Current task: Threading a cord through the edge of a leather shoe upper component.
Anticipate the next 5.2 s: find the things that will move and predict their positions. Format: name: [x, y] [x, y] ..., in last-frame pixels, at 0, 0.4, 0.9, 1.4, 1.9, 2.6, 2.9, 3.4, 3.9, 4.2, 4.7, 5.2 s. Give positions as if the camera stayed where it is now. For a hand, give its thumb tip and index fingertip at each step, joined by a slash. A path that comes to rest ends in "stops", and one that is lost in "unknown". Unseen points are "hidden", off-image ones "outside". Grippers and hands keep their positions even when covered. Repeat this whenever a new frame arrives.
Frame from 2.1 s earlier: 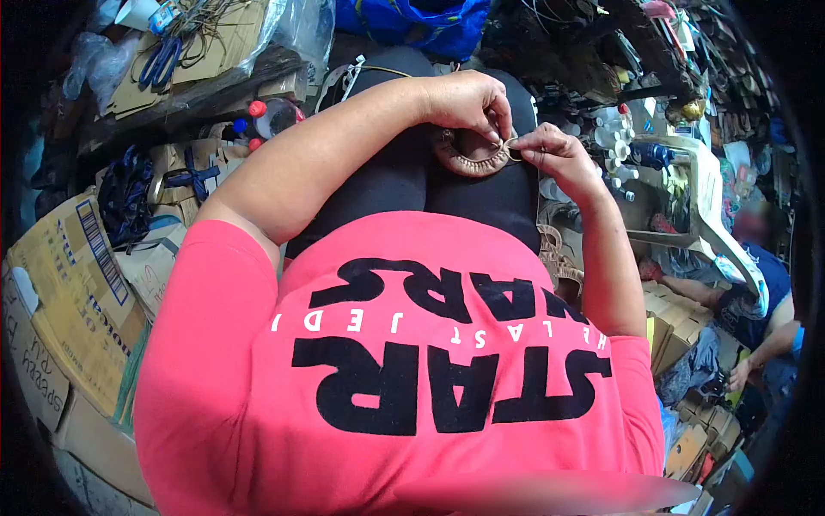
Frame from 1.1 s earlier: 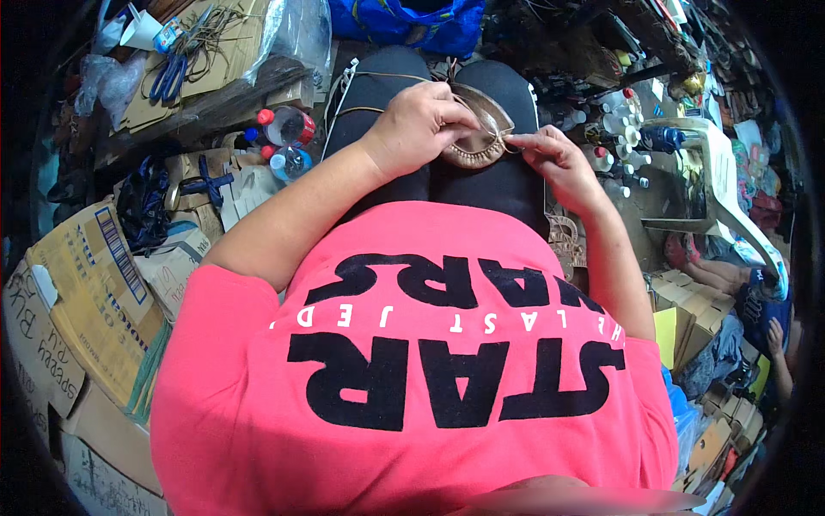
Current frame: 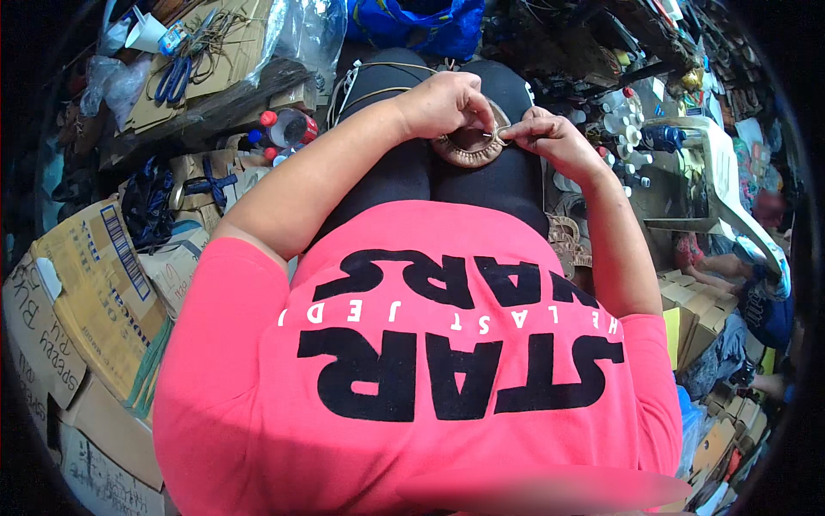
tan cord: [495, 135] [492, 131] [491, 134] [509, 143] [500, 135] [385, 60] [493, 126] [483, 127] [501, 132] [502, 133] [485, 135] [475, 122]
left hand: [473, 126]/[488, 126] [472, 134]/[477, 129] [460, 126]/[458, 116] [478, 132]/[479, 127] [477, 133]/[474, 128] [503, 122]/[497, 140] [181, 67]/[179, 60] [424, 95]/[439, 71] [492, 129]/[493, 125] [483, 136]/[497, 131] [480, 132]/[493, 119] [403, 65]/[409, 66]
right hand: [524, 148]/[502, 134] [510, 144]/[501, 132] [522, 146]/[523, 145] [535, 162]/[536, 154] [525, 139]/[522, 135] [579, 83]/[555, 97] [626, 187]/[622, 173] [578, 168]/[568, 151] [517, 139]/[513, 131] [520, 148]/[510, 138] [504, 142]/[497, 138] [533, 130]/[532, 122]

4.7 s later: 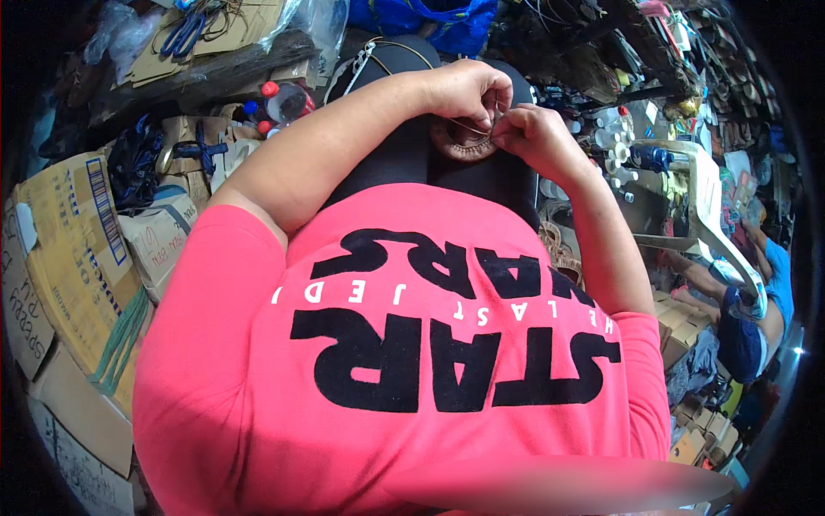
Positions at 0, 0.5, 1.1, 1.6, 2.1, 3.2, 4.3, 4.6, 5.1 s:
brown leather shoe upper: [464, 135] [473, 119] [473, 119] [473, 119] [473, 119] [473, 124] [472, 126] [473, 127] [472, 133]
tan cord: [487, 130] [480, 116] [484, 109] [506, 119] [494, 123] [498, 125] [502, 127] [505, 130] [502, 137]
left hand: [483, 126]/[496, 115] [421, 51]/[426, 53] [450, 19]/[493, 60] [439, 17]/[452, 64] [336, 36]/[349, 21] [493, 113]/[507, 116] [492, 120]/[503, 118] [490, 127]/[500, 123] [488, 135]/[498, 132]
right hand: [505, 139]/[498, 134] [533, 131]/[533, 124] [536, 106]/[536, 103] [583, 104]/[564, 109] [584, 165]/[583, 151] [533, 143]/[523, 132] [527, 135]/[515, 126] [526, 136]/[512, 129] [524, 148]/[512, 137]

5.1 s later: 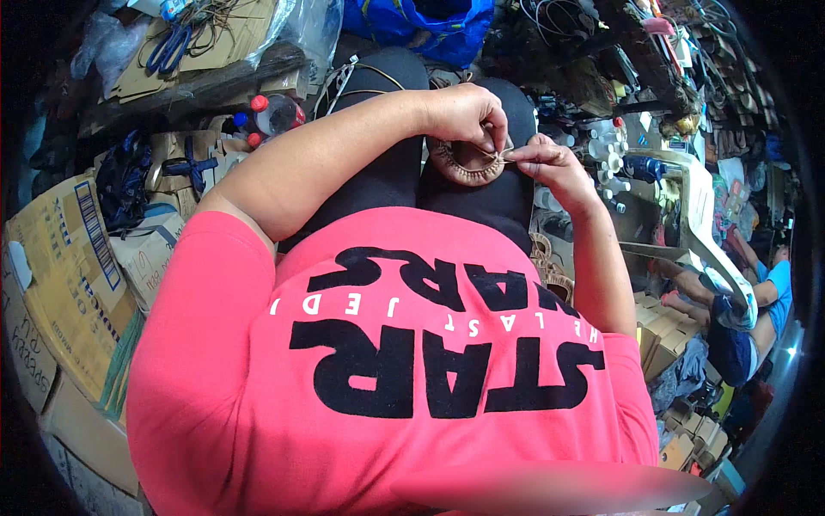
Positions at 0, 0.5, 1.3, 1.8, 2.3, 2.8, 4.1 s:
left hand: [483, 156]/[493, 152] [442, 146]/[463, 144] [454, 148]/[470, 148] [457, 157]/[471, 152] [456, 151]/[455, 145] [474, 157]/[474, 150] [460, 150]/[459, 145]
right hand: [518, 169]/[507, 157] [509, 189]/[497, 168] [515, 177]/[496, 160] [507, 175]/[495, 158] [508, 176]/[494, 155] [492, 165]/[490, 156] [518, 164]/[508, 160]

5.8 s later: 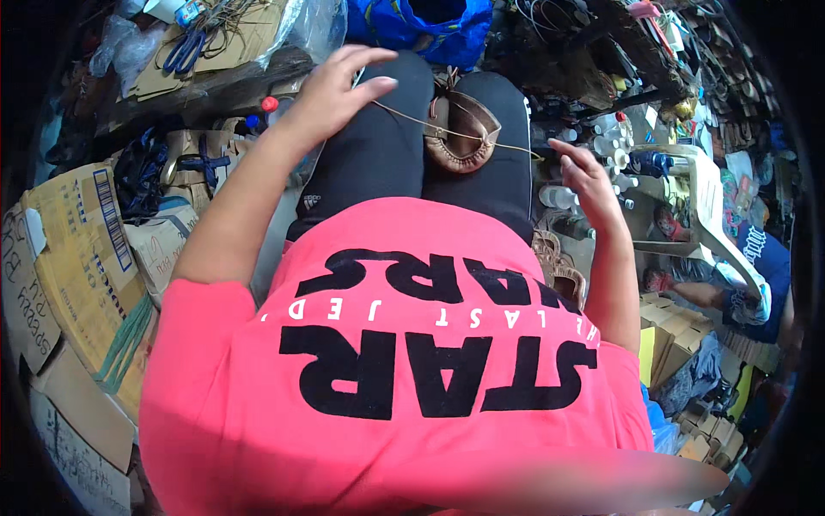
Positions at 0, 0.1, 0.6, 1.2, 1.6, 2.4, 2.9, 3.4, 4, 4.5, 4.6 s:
brown leather shoe upper: [462, 130] [462, 130] [463, 146] [459, 150] [459, 145] [460, 132] [460, 132] [463, 126] [470, 104] [475, 93] [476, 95]
tan cord: [474, 138] [481, 139] [483, 144] [481, 153] [478, 144] [476, 126] [466, 128] [459, 121] [456, 122] [475, 123] [475, 125]
left hand: [388, 73]/[389, 62] [453, 117]/[467, 103] [487, 143]/[484, 139] [465, 150]/[488, 146] [469, 133]/[479, 110] [450, 56]/[477, 87] [396, 39]/[393, 78] [433, 71]/[426, 57] [434, 57]/[427, 48] [460, 84]/[462, 61] [457, 94]/[454, 71]
right hand: [560, 157]/[553, 152] [541, 152]/[533, 138] [511, 153]/[508, 145] [514, 154]/[501, 150] [506, 143]/[501, 139] [510, 143]/[514, 134] [588, 140]/[579, 166] [501, 122]/[501, 108] [504, 142]/[505, 147] [499, 127]/[496, 144] [500, 130]/[496, 146]

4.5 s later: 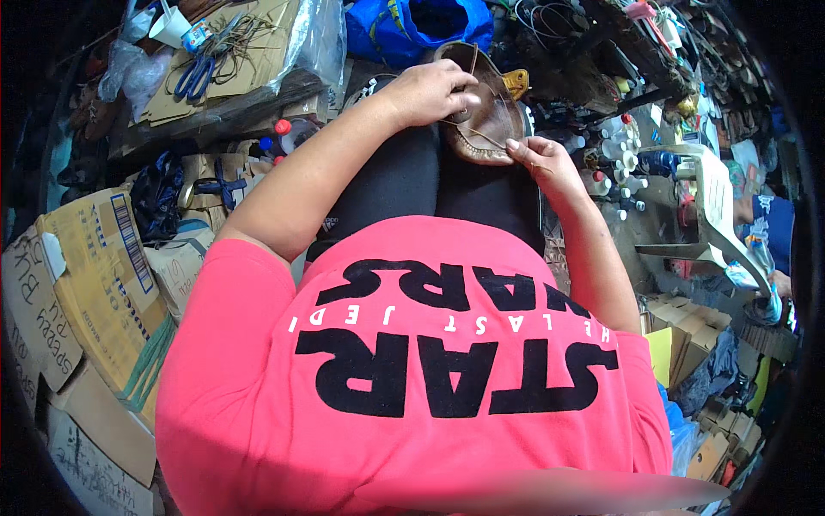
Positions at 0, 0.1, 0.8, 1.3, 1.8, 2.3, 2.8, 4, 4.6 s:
brown leather shoe upper: [483, 110] [484, 111] [489, 126] [491, 131] [490, 136] [479, 155] [473, 154] stops
tan cord: [485, 138] [485, 140] [512, 149] [518, 158] [519, 162] [502, 163] [499, 162] stops
left hand: [468, 100]/[468, 77] [465, 110]/[460, 87] [474, 182]/[488, 161] [476, 187]/[490, 165] [475, 192]/[487, 169] [503, 148]/[504, 141] [495, 150]/[511, 154] stops
right hand: [508, 141]/[507, 157] [509, 144]/[507, 159] [520, 137]/[525, 149] [526, 176]/[536, 180] [532, 186]/[554, 194] [538, 185]/[529, 169] [531, 179]/[523, 167] [528, 181]/[517, 166] [531, 175]/[520, 164]

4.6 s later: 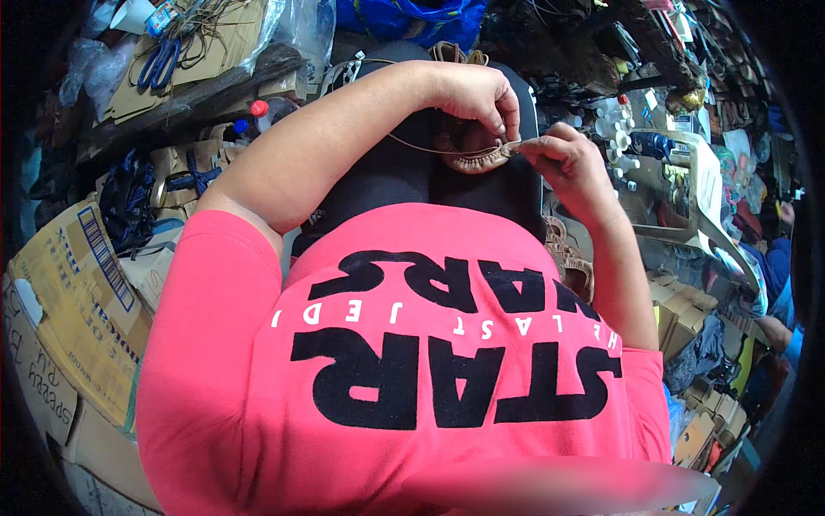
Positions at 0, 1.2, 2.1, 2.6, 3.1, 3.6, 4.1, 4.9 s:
tan cord: [495, 148] [490, 146] [489, 147] [489, 149] [485, 147] [459, 149] [444, 146] [422, 140]
left hand: [496, 135]/[509, 139] [490, 134]/[502, 139] [491, 133]/[503, 139] [486, 146]/[500, 142] [484, 144]/[497, 140] [401, 97]/[454, 62] [118, 64]/[120, 55] [152, 32]/[151, 26]
right hand: [535, 161]/[523, 149] [529, 166]/[521, 152] [528, 160]/[519, 149] [529, 160]/[513, 147] [524, 161]/[518, 150] [524, 171]/[511, 152] [519, 169]/[509, 151] [511, 167]/[504, 153]

